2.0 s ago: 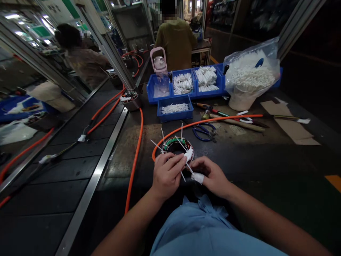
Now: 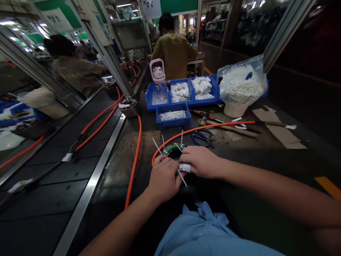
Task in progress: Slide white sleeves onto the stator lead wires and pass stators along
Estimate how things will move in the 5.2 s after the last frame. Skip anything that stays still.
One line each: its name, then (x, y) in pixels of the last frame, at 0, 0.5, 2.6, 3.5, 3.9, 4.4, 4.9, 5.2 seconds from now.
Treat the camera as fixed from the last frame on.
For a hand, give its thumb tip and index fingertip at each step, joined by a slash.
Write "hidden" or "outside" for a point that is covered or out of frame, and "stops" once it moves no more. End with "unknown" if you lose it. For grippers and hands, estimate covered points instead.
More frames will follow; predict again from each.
long-handled hammer: (228, 128) (228, 128) hidden (226, 145) (226, 145) (226, 144) (232, 125) (239, 129)
left hand: (183, 172)/(181, 171) (183, 170)/(181, 173) (189, 178)/(185, 166) (187, 173)/(182, 170) (187, 172)/(181, 172) (181, 176)/(182, 161) (184, 179)/(182, 163) (184, 179)/(183, 163)

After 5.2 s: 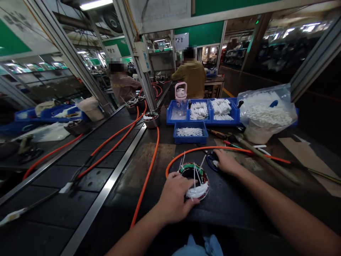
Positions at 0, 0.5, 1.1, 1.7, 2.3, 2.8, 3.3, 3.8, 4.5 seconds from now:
blue-handled pliers: (213, 161) (248, 196) (232, 192) (224, 180) (205, 173) (212, 178) (204, 178) (234, 190) (218, 192)
bunch of white tie offcuts: hidden hidden hidden hidden (182, 154) (183, 164) (174, 164) (179, 192) (180, 191)
left hand: (199, 203)/(199, 184) (202, 204)/(197, 191) (203, 176)/(201, 177) (201, 162)/(202, 163) (183, 159)/(186, 160) (181, 170)/(187, 164) (176, 164)/(179, 166) (184, 193)/(190, 178) (191, 186)/(189, 190)
right hand: (220, 163)/(212, 151) (243, 201)/(231, 183) (231, 184)/(224, 181) (223, 175)/(218, 170) (203, 166)/(200, 164) (212, 171)/(204, 167) (203, 171)/(200, 170) (236, 182)/(226, 179) (218, 185)/(213, 182)

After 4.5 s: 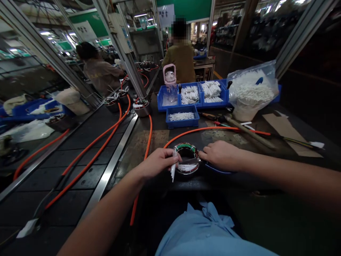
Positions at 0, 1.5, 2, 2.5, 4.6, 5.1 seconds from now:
wound stator with orange cable: (186, 159) (185, 159) (184, 163) (182, 168) (156, 173) (176, 173)
blue-handled pliers: (208, 163) (216, 152) stops
left hand: (183, 159)/(182, 164) (194, 175)/(195, 162) (192, 166)/(191, 166) (229, 204)/(235, 199) (107, 166)/(139, 177) (140, 159)/(157, 168)
right hand: (208, 158)/(203, 157) (246, 128)/(243, 128) unknown

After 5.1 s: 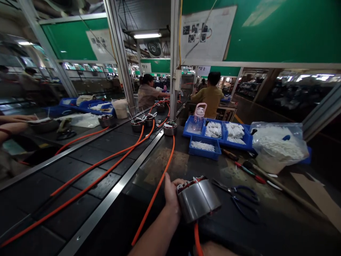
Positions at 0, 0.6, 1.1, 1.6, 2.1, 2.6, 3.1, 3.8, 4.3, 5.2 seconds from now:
wound stator with orange cable: (197, 198) (193, 177) (194, 178) (192, 179) (192, 179) (192, 179) (192, 179) (193, 176) (194, 176) (192, 180)
red and black marker: (250, 173) (250, 173) (243, 166) (232, 199) (208, 169) (232, 186) (242, 218) (221, 165) stops
red marker cap: (238, 164) (238, 164) (237, 160) (208, 208) (195, 210) (192, 204) (214, 214) (221, 158) stops
brown-handled screwdriver: (230, 154) (230, 154) (230, 154) (230, 154) (230, 154) (230, 154) (230, 154) (228, 152) (223, 161) (207, 189)
left hand: (167, 172)/(182, 186) (201, 190)/(202, 179) (202, 187)/(203, 181) (215, 209)/(209, 214) (195, 202)/(196, 226) (196, 202)/(198, 212) (216, 211)/(219, 202) (203, 186)/(205, 179) (202, 193)/(199, 174) (195, 198)/(183, 167)
right hand: (191, 255)/(188, 251) (255, 211)/(243, 202) (247, 174)/(245, 170) (222, 191)/(217, 198) (204, 168)/(202, 166) (223, 182)/(220, 183) (234, 209)/(223, 210) (234, 157)/(232, 153) unknown

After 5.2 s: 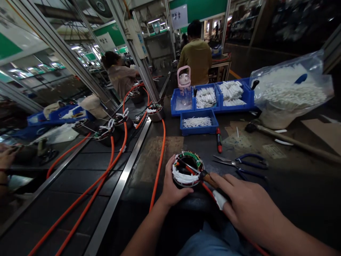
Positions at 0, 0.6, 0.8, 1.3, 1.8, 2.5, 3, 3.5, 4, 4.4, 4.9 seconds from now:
wound stator with orange cable: (188, 170) (187, 170) (188, 170) (188, 170) (188, 170) (188, 170) (188, 171) (185, 168) (152, 135) (153, 122) (152, 124)
brown-handled screwdriver: (206, 177) (206, 176) (205, 177) (204, 178) (203, 177) (192, 152) (249, 136) (245, 141) (243, 140) (244, 141) (246, 146)
left hand: (193, 193)/(174, 159) (193, 192)/(174, 159) (193, 192)/(175, 160) (193, 190)/(176, 160) (194, 190)/(177, 160) (194, 192)/(175, 160) (190, 191)/(187, 173) (195, 184)/(186, 174) (155, 136)/(150, 133) (157, 124)/(152, 121) (179, 163)/(181, 152)
right hand: (229, 198)/(209, 176) (229, 199)/(210, 176) (229, 200)/(209, 177) (226, 197)/(209, 179) (225, 195)/(209, 178) (203, 154)/(198, 155) (260, 142)/(251, 133) (253, 148)/(252, 137) (250, 150)/(247, 139) (250, 151)/(247, 136) (228, 150)/(214, 149)

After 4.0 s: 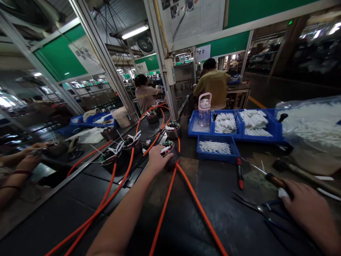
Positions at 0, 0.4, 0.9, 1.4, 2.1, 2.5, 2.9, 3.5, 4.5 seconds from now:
wound stator with orange cable: (169, 153) (170, 139) (169, 141) stops
red and black marker: (240, 174) (240, 174) (239, 171) (220, 196) (191, 128) (178, 119) (176, 120) (196, 153) (232, 171)
red marker cap: (239, 162) (239, 162) (239, 164) (199, 198) (169, 165) (173, 166) (175, 167) (178, 165) hidden
left hand: (173, 156)/(168, 151) (175, 143)/(171, 139) (195, 191)/(198, 179) (207, 206)/(204, 196) (170, 167)/(170, 161) (170, 168)/(172, 160) (170, 167)/(172, 160) (170, 167)/(175, 162) (171, 168)/(175, 165)
right hand: (283, 194)/(278, 179) (282, 195)/(277, 175) (253, 188)/(235, 183) (207, 201)/(206, 197) (181, 128)/(183, 127) (171, 119)/(173, 120) (170, 119)/(172, 119) (180, 147)/(181, 151) (212, 187)/(203, 171)

